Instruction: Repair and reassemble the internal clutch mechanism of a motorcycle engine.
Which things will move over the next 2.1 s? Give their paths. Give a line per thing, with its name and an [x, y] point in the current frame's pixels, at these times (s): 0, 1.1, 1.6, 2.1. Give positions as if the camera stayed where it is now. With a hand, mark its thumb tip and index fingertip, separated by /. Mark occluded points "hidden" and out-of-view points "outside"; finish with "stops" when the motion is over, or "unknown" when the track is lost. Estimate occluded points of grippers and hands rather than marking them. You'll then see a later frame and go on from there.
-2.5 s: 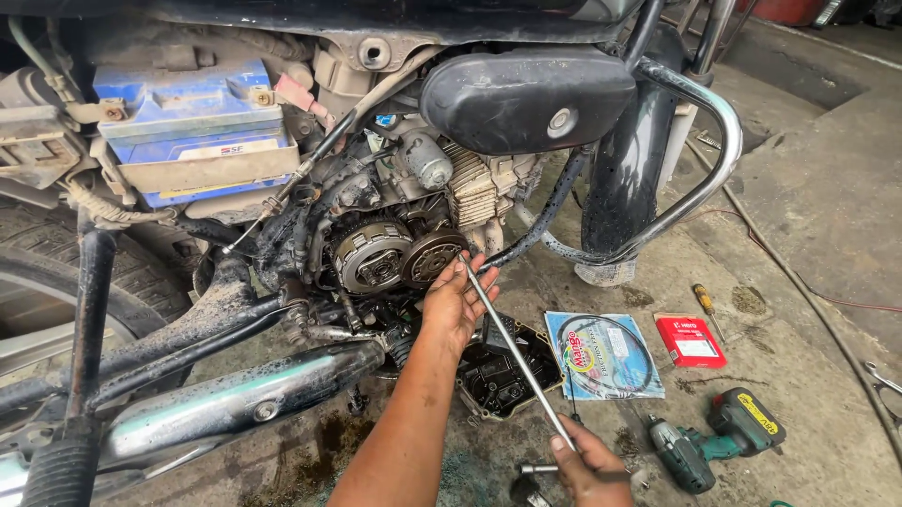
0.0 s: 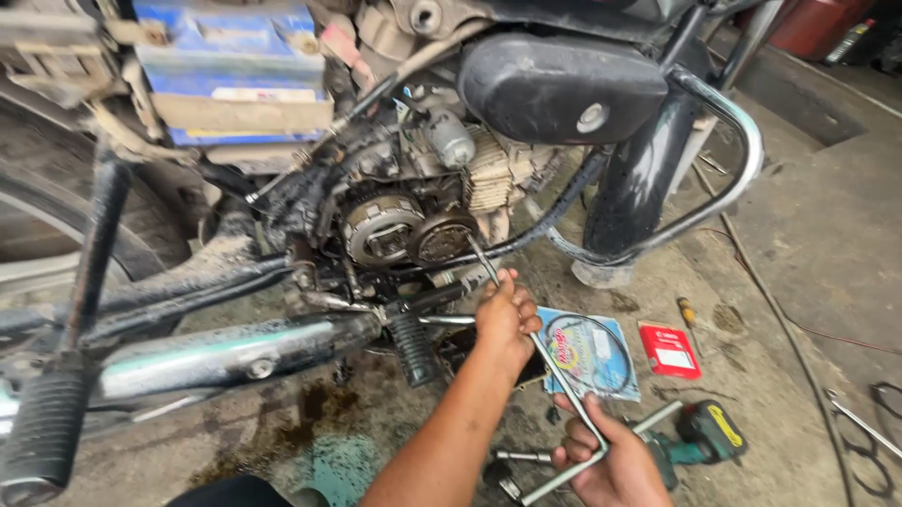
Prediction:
long chrome T-handle socket wrench: [544, 355] [531, 351] [534, 350] [650, 485]
left hand: [505, 270]/[513, 276] [455, 228]/[465, 218] [461, 234]/[474, 222] [541, 478]/[543, 450]

